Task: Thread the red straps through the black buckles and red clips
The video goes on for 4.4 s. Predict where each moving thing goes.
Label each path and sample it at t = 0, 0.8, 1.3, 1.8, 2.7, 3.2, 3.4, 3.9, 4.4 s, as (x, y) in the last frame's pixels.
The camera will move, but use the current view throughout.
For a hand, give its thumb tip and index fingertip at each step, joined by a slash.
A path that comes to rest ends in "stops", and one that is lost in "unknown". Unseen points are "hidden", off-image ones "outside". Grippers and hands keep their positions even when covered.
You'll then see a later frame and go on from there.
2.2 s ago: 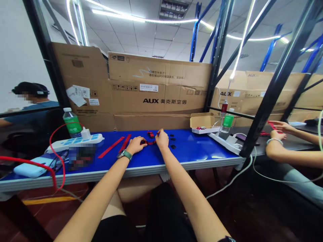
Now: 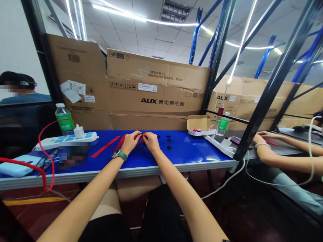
right hand: (143, 136)/(142, 137) (142, 137)/(141, 139) (141, 137)/(141, 139) (144, 137)/(142, 137) (144, 134)/(148, 129) (143, 134)/(141, 133) stops

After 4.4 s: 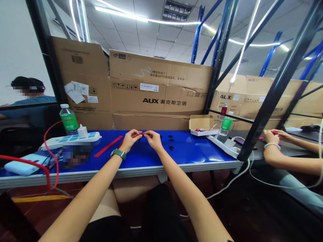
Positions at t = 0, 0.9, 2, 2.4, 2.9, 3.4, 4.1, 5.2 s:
red strap with black buckles: (142, 134) (145, 135) (143, 133) (143, 134) (143, 135) (143, 136) (145, 141) (141, 142)
left hand: (143, 136)/(139, 135) (145, 137)/(142, 134) (143, 135)/(143, 133) (143, 136)/(142, 134) (144, 137)/(143, 135) (140, 132)/(143, 134) (144, 139)/(145, 139) (140, 142)/(139, 142)
right hand: (145, 134)/(143, 135) (147, 133)/(145, 134) (145, 134)/(144, 135) (144, 134)/(143, 135) (144, 135)/(144, 136) (146, 133)/(148, 131) (145, 136)/(149, 135) (145, 143)/(144, 142)

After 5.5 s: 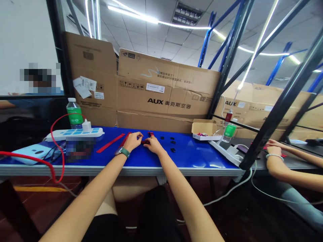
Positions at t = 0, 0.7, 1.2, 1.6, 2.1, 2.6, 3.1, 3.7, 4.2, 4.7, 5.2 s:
red strap with black buckles: (145, 142) (149, 136) stops
red strap: (124, 141) (127, 137) (138, 138) (144, 142) (146, 149) (137, 148) (144, 140) (145, 137) (144, 137) (147, 141) (146, 147)
black buckle: (163, 138) (163, 138) (163, 138) (160, 137) (157, 136) (136, 131) (136, 134) (138, 137) (140, 136) (145, 137) (146, 136)
left hand: (141, 138)/(143, 137) (132, 142)/(133, 140) (136, 141)/(137, 141) (143, 145)/(144, 144) (145, 138)/(149, 136) (135, 131)/(136, 129) (136, 132)/(136, 131) (139, 136)/(140, 135) (142, 136)/(141, 135) (144, 138)/(145, 138) (145, 138)/(147, 139)
right hand: (144, 145)/(144, 141) (154, 141)/(149, 136) (148, 143)/(145, 138) (160, 142)/(159, 140) (158, 139)/(155, 135) (138, 148)/(139, 144) (148, 141)/(146, 140) (148, 137)/(148, 137) (147, 138)/(148, 138) (148, 134)/(145, 134) (148, 134)/(151, 132)

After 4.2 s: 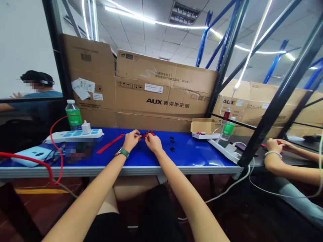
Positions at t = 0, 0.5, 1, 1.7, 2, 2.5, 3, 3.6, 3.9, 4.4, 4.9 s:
red strap: (144, 136) (147, 140) (146, 147) (141, 146) (141, 147) (140, 146) (143, 147) (150, 142) (143, 138) (150, 145) (144, 145)
black buckle: (140, 136) (144, 136) (146, 136) (145, 135) (146, 136) (145, 136) (144, 136) (141, 134) (137, 136) (132, 140) (126, 145)
black buckle: (172, 149) (172, 149) (172, 149) (172, 149) (172, 149) (172, 149) (172, 149) (172, 149) (172, 149) (170, 147) (161, 141)
left hand: (142, 136)/(141, 135) (143, 138)/(145, 137) (145, 138)/(146, 139) (143, 135)/(145, 135) (143, 135)/(145, 135) (144, 135)/(145, 135) (143, 136)/(145, 136) (140, 134)/(142, 134) (134, 137)/(137, 133) (144, 142)/(143, 144) (152, 148)/(152, 146)
right hand: (147, 138)/(148, 138) (148, 134)/(145, 134) (148, 134)/(150, 132) (148, 137)/(145, 137) (148, 136)/(145, 136) (148, 136)/(145, 136) (146, 134)/(146, 133) (146, 135)/(147, 133) (146, 142)/(145, 138) (168, 148)/(167, 146) (159, 142)/(160, 139)

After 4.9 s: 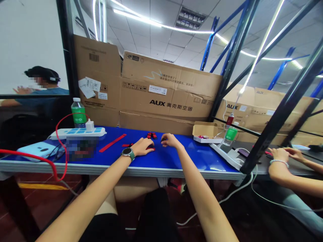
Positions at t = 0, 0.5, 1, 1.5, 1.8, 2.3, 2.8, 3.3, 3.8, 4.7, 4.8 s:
red strap: (146, 147) (149, 142) (150, 143) (150, 143) (150, 143) (150, 143) (152, 146) (153, 145) (154, 144) (153, 140) (152, 142)
black buckle: (129, 145) (127, 147) (128, 145) (128, 145) (129, 145) (129, 145) (137, 144) (144, 143) (147, 141) (151, 139) (150, 139)
black buckle: (164, 143) (156, 142) (154, 144) (153, 144) (152, 143) (153, 144) (156, 145) (158, 145) (154, 141) stops
left hand: (154, 150)/(154, 148) (149, 142)/(151, 142) (150, 143)/(151, 142) (152, 143)/(151, 143) (152, 144)/(151, 142) (152, 146)/(152, 142) (151, 148)/(151, 140) (149, 147)/(148, 143) (150, 143)/(148, 141) (151, 141)/(151, 140) (151, 140)/(152, 141)
right hand: (161, 144)/(162, 141) (156, 143)/(156, 140) (154, 142)/(154, 141) (153, 141)/(154, 141) (153, 143)/(154, 142) (151, 143)/(153, 143) (162, 141)/(162, 141) (166, 139)/(166, 140) (157, 140)/(155, 135) (153, 142)/(151, 142) (153, 142)/(152, 142)

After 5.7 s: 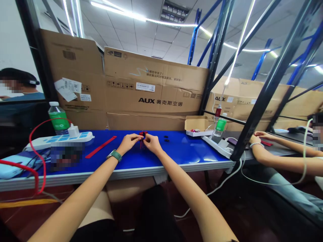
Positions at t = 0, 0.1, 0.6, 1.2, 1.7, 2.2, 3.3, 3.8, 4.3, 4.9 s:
red strap: (141, 143) (142, 144) (142, 144) (141, 140) (143, 138) (143, 138) (140, 136) (140, 137) (139, 139) (142, 141)
right hand: (145, 141)/(147, 143) (145, 141)/(147, 143) (142, 139)/(145, 140) (141, 142)/(144, 138) (144, 139)/(148, 133) (144, 139)/(144, 136) (144, 138)/(143, 137) (144, 138)/(143, 137) (143, 140)/(143, 140) (144, 138)/(146, 134)

